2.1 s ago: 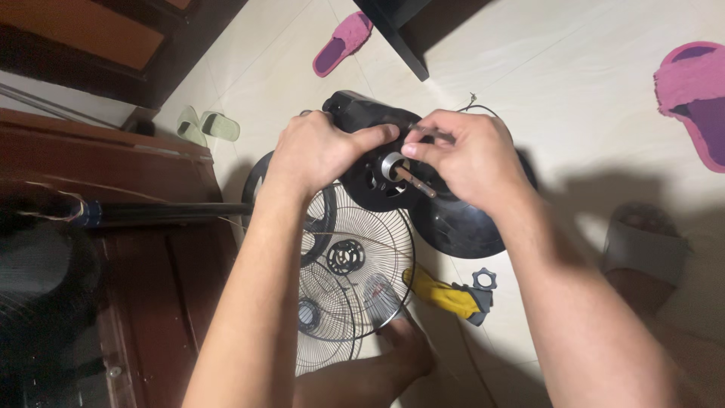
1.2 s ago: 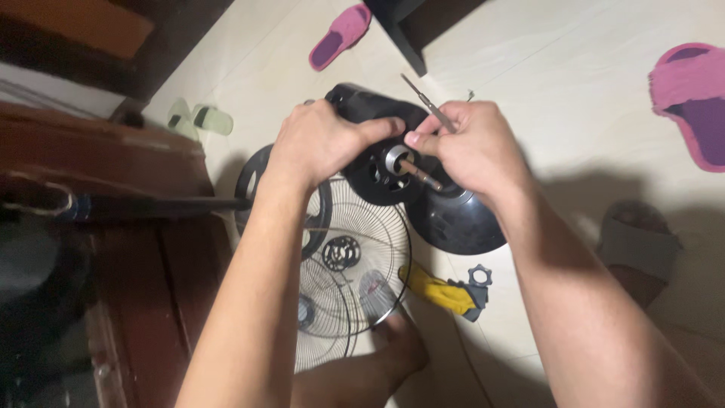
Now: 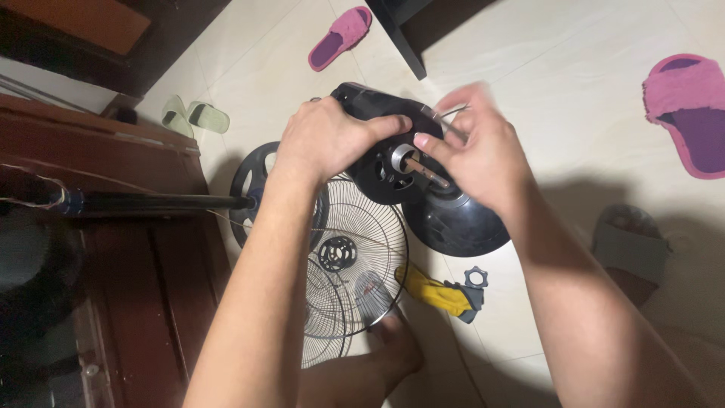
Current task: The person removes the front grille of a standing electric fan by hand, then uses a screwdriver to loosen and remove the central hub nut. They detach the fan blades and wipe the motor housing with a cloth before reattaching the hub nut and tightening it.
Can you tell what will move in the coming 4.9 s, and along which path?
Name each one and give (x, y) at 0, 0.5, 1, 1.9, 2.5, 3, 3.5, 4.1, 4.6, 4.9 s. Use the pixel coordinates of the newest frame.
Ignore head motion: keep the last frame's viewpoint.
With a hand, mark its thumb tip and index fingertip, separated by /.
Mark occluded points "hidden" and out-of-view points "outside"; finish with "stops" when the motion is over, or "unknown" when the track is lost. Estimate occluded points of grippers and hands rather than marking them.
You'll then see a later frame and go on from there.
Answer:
small metal screwdriver: (446, 125) (450, 113) (455, 133) (446, 145) (448, 144) (434, 140) (435, 141) (439, 140) (435, 138) (438, 144)
right hand: (417, 138)/(439, 110) (425, 143)/(423, 122) (468, 142)/(468, 142) (462, 149)/(463, 146) (456, 147)/(458, 143) (443, 141)/(462, 150) (441, 136)/(457, 145) (450, 130)/(468, 141) (449, 140)/(465, 132) (445, 134)/(468, 147)

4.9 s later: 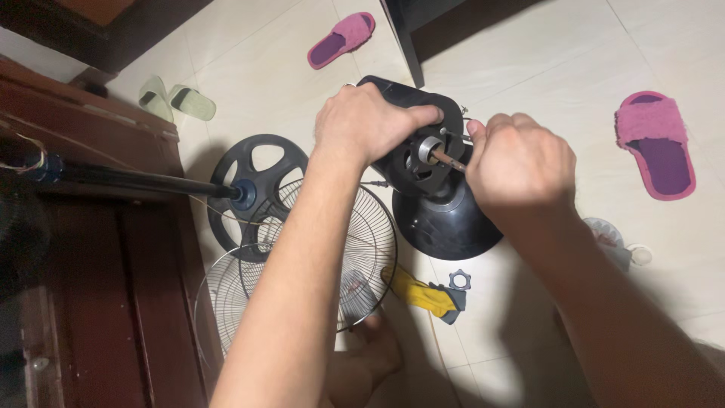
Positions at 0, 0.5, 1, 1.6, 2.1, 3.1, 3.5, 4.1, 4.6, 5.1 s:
left hand: (438, 116)/(383, 121) (439, 118)/(380, 121) (437, 118)/(382, 119) (431, 111)/(384, 114) (430, 115)/(380, 113) stops
right hand: (473, 129)/(492, 144) (474, 133)/(487, 138) (473, 130)/(488, 141) (466, 132)/(483, 125) (474, 133)/(478, 141) (489, 162)/(467, 133) (465, 132)/(487, 140) (466, 132)/(484, 154) (480, 148)/(471, 123) (473, 126)/(486, 153)

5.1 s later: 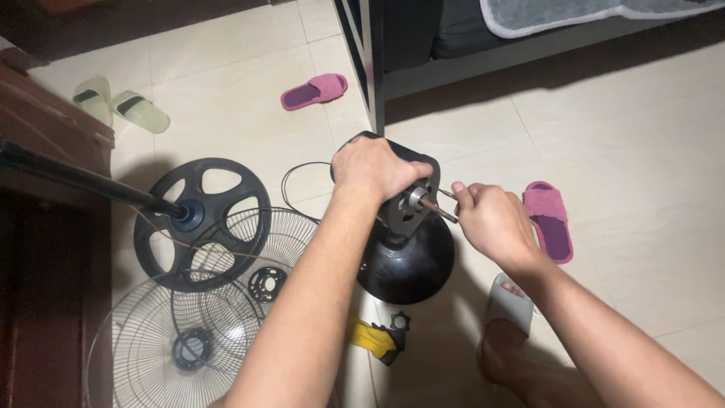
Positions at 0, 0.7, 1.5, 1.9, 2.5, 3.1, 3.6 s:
small metal screwdriver: (450, 195) (450, 192) (449, 190) (453, 187) (487, 188) (464, 274) (436, 296)
left hand: (429, 171)/(383, 167) (430, 169)/(385, 167) (431, 167)/(383, 164) (432, 168)/(386, 167) (402, 117)/(363, 153) (407, 283)/(418, 258) (416, 286)/(433, 254)
right hand: (460, 186)/(464, 209) (460, 192)/(470, 195) (456, 189)/(466, 204) (460, 195)/(468, 197) (498, 185)/(493, 207) (460, 295)/(456, 286) (434, 312)/(429, 289)

